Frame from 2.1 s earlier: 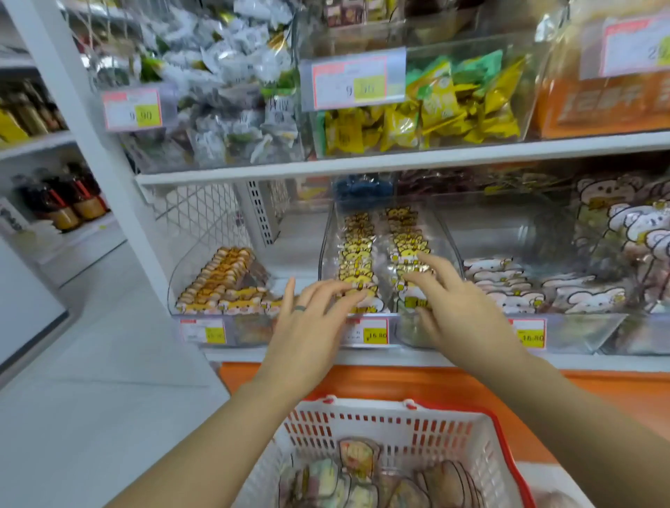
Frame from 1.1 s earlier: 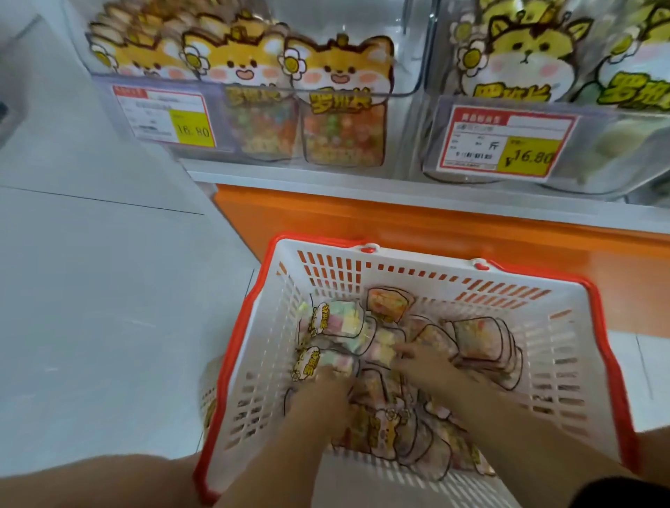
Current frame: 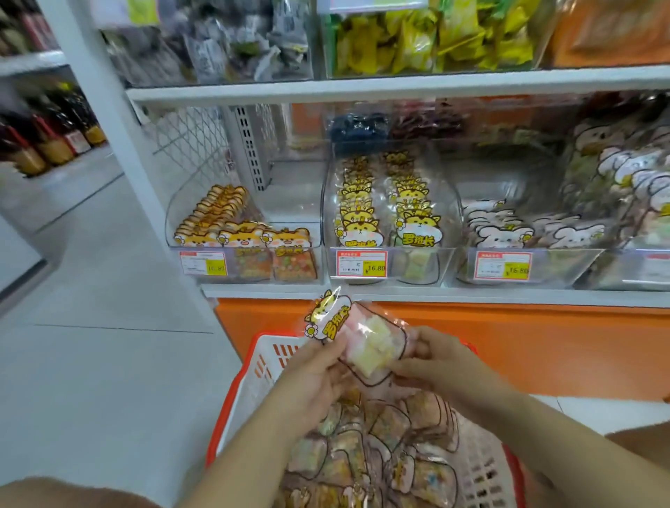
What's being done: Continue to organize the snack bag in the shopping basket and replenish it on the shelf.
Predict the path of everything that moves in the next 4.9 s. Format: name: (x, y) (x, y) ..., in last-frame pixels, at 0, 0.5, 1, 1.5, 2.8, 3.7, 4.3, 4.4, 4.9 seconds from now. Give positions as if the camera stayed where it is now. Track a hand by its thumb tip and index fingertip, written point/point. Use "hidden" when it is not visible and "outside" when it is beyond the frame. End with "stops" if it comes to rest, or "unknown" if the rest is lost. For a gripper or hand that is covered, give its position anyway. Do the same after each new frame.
pastel marshmallow bag with yellow cartoon cat top: (358, 335) (398, 269) (419, 235) (416, 249) stops
bunch of colorful candy bags with orange cartoon dog tops: hidden hidden hidden hidden (294, 500) (302, 503) (324, 434) (348, 427) (314, 415)
left hand: (349, 343)/(359, 340) (398, 277)/(384, 267) (398, 217)/(404, 193) (410, 227)/(408, 220) (307, 440)/(313, 432) outside/(291, 492) (316, 409)/(317, 413) (327, 410)/(333, 411) (315, 419)/(313, 400)
right hand: (394, 376)/(397, 361) (406, 275)/(420, 253) (425, 225)/(426, 187) (432, 230)/(432, 224) (380, 435)/(384, 434) (371, 442)/(376, 445) (372, 387)/(374, 389) (364, 389)/(369, 393) (365, 408)/(368, 408)

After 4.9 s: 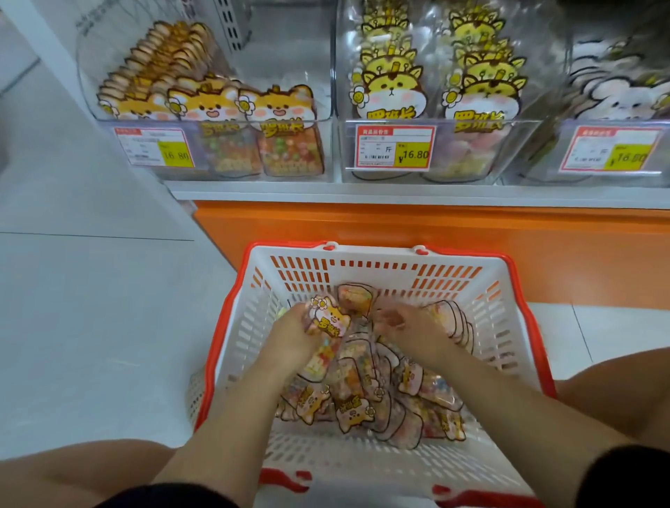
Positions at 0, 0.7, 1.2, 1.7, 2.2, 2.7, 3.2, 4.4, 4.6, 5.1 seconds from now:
bunch of colorful candy bags with orange cartoon dog tops: (322, 335) (321, 330) (318, 298) (294, 297) (203, 231) (120, 121) outside (203, 26) (200, 27) (201, 58)
left hand: (323, 337)/(320, 317) (317, 332)/(317, 308) (319, 273)/(326, 258) (297, 243)/(327, 223) (286, 250)/(268, 158) (226, 159)/(130, 21) (177, 12)/outside (199, 38)/(205, 17) (199, 42)/(204, 27) (197, 71)/(202, 53)
right hand: (378, 325)/(380, 324) (389, 355)/(400, 366) (419, 256)/(417, 258) (276, 204)/(270, 154) (203, 124)/(218, 58) (255, 156)/(243, 101) outside (271, 81)/(263, 38) (270, 93)/(260, 47) (263, 120)/(257, 86)

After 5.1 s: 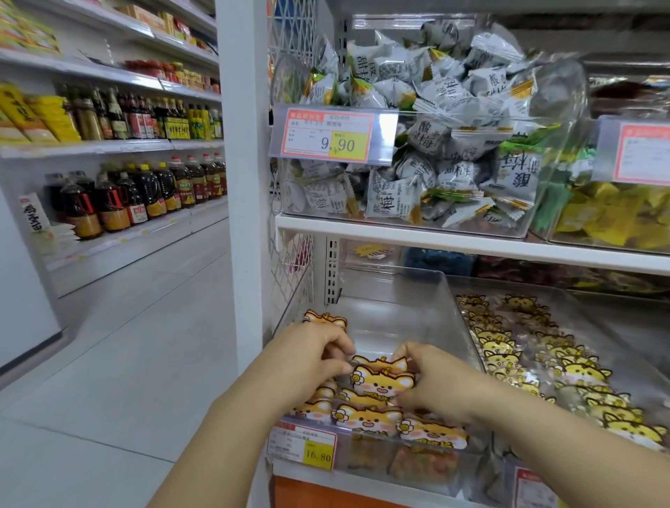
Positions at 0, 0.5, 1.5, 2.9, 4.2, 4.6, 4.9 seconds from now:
bunch of colorful candy bags with orange cartoon dog tops: (379, 383) (380, 389) (375, 387) (376, 388) (375, 388) (385, 371) (394, 367)
left hand: (350, 369)/(359, 357) (333, 362)/(343, 369) (340, 355)/(351, 363) (336, 356)/(346, 356) (346, 359)/(345, 370) stops
right hand: (392, 412)/(389, 379) (400, 392)/(385, 366) (391, 375)/(385, 379) (388, 367)/(394, 373) (410, 365)/(381, 360) (411, 346)/(403, 363) (419, 335)/(411, 346)

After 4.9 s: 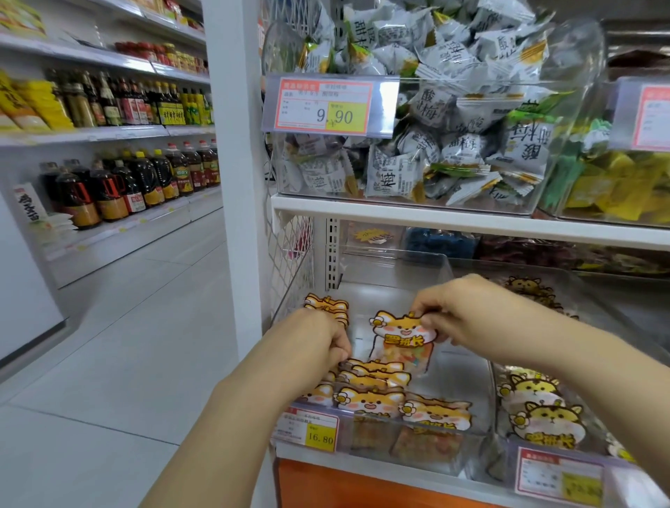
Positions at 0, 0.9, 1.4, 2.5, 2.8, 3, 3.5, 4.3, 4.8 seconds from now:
bunch of colorful candy bags with orange cartoon dog tops: (396, 351) (372, 364) (384, 379) stops
left hand: (344, 343)/(345, 352) (343, 345)/(339, 353) (356, 341)/(364, 332) outside outside outside outside outside outside
right hand: (421, 318)/(414, 329) (386, 343)/(377, 353) (404, 349)/(389, 329) outside outside outside outside outside (662, 410)/outside

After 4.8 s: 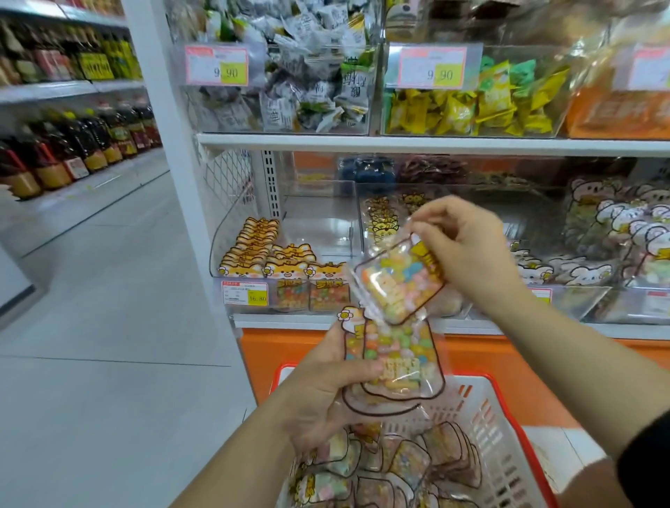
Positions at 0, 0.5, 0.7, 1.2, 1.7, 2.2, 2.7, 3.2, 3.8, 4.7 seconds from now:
bunch of colorful candy bags with orange cartoon dog tops: (394, 361) (393, 364) (382, 347) (360, 324) (330, 208) (338, 213) (332, 222) (330, 222) (328, 223) (333, 250)
left hand: (389, 380)/(389, 324) (378, 334)/(395, 324) (383, 368)/(372, 323) (365, 355)/(341, 304) (325, 235)/(315, 180) (298, 243)/(306, 234) (301, 254)/(310, 254) (304, 254)/(309, 254) (295, 250)/(300, 254) (299, 244)/(307, 235)
right hand: (413, 230)/(411, 224) (358, 302)/(354, 296) (360, 274)/(374, 237) (355, 314)/(357, 300) (336, 222)/(324, 187) (341, 219)/(331, 197) (338, 226)/(324, 210) (337, 225)/(324, 208) (336, 224)/(321, 209) (340, 263)/(329, 240)

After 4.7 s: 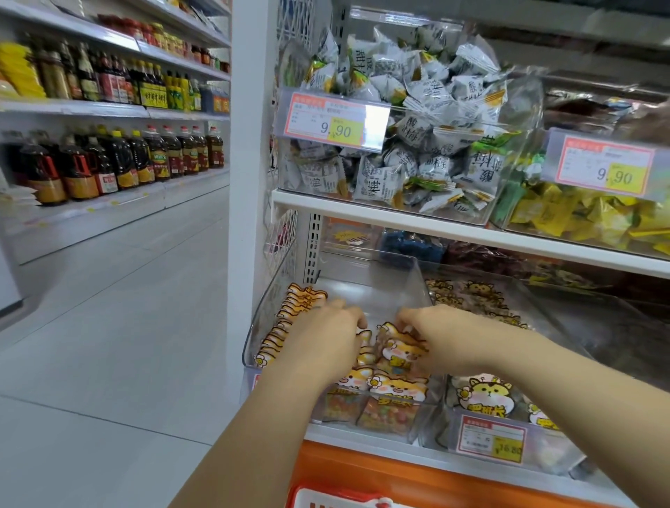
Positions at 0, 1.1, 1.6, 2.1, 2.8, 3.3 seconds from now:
bunch of colorful candy bags with orange cartoon dog tops: (400, 350) (396, 365) (394, 366) stops
left hand: (358, 334)/(366, 322) (364, 336)/(375, 339) (358, 338)/(371, 349) (350, 335)/(370, 346) (366, 341)/(378, 351) (380, 350)/(383, 360)
right hand: (410, 371)/(394, 334) (418, 336)/(400, 352) (404, 359)/(394, 351) (417, 361)/(404, 364) (421, 349)/(404, 361) (398, 364)/(389, 367)

